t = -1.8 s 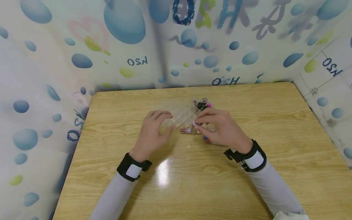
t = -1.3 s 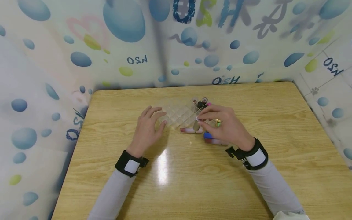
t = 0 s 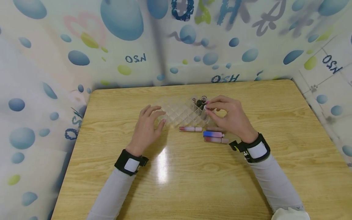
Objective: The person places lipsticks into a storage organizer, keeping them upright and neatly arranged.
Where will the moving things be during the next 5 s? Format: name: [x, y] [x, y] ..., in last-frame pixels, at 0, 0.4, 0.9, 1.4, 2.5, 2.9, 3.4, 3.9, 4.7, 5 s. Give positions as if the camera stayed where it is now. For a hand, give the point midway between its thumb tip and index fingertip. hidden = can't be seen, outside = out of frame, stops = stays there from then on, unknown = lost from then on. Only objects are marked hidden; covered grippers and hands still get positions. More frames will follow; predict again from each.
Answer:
left hand: [162, 117] [162, 117] [162, 117] [162, 117] [162, 117] [162, 117] [165, 118] [173, 124] [177, 131] [177, 133]
right hand: [204, 111] [205, 110] [204, 112] [202, 115] [202, 117] [201, 118] [197, 125] [192, 133] stops

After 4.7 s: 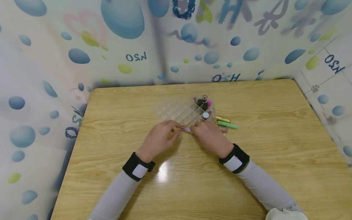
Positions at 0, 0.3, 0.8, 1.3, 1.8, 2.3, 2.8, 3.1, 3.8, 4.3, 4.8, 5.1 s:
pink gradient lip gloss tube: [186, 130] [187, 132] [184, 132] [187, 130] [188, 128] [188, 128] [185, 128] [186, 124] [185, 117] [185, 111] [183, 103] [184, 100]
left hand: [177, 131] [178, 132] [179, 135] [180, 133] [182, 132] [185, 132] [183, 131] [167, 117] [162, 115] stops
right hand: [192, 132] [191, 134] [186, 134] [186, 131] [186, 129] [184, 127] [183, 126] [184, 123] [183, 114] [183, 107] [181, 98] [181, 94]

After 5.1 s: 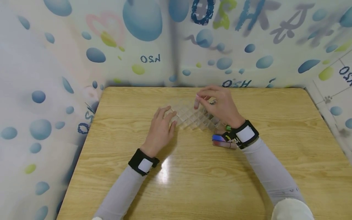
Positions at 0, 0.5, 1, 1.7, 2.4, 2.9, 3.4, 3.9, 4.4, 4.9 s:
right hand: [194, 97] [192, 92] [192, 92] [192, 97] [192, 100] [193, 100] [200, 106] [208, 121] [217, 137] [227, 145]

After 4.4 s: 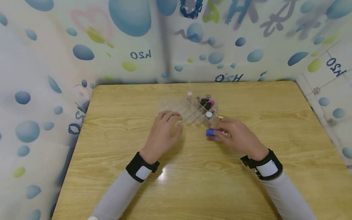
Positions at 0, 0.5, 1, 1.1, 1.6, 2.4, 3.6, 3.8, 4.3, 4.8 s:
pink gradient lip gloss tube: [216, 139] [216, 139] [221, 142] [221, 142] [216, 140] [198, 135] [196, 132] [196, 132] [195, 132] [193, 131]
left hand: [179, 123] [189, 134] [188, 137] [188, 137] [189, 137] [190, 135] [187, 135] [187, 136] stops
right hand: [210, 133] [220, 140] [221, 146] [221, 146] [216, 142] [200, 137] [196, 133] [195, 132] [191, 131] [189, 131]

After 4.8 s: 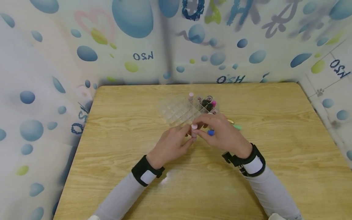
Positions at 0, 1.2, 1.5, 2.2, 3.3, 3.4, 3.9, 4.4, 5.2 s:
pink gradient lip gloss tube: [194, 131] [195, 127] [196, 122] [194, 110] [195, 96] [195, 96] [195, 99] [195, 100] [195, 102]
left hand: [191, 137] [167, 118] stops
right hand: [190, 131] [192, 124] [194, 119] [191, 106] [193, 91] [192, 91] [193, 94] [192, 98] [191, 101]

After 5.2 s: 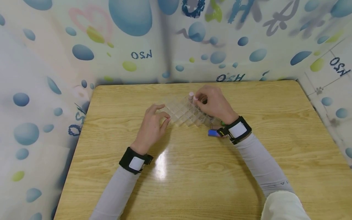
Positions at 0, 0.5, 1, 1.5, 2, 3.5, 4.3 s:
blue and pink lipstick: [216, 133] [216, 133] [216, 133] [216, 133] [216, 133] [218, 138] [209, 139]
left hand: [167, 119] [167, 119] [167, 119] [167, 119] [167, 118] [187, 135] [192, 139]
right hand: [191, 101] [191, 101] [192, 102] [199, 104] [207, 115] [217, 139] [208, 141]

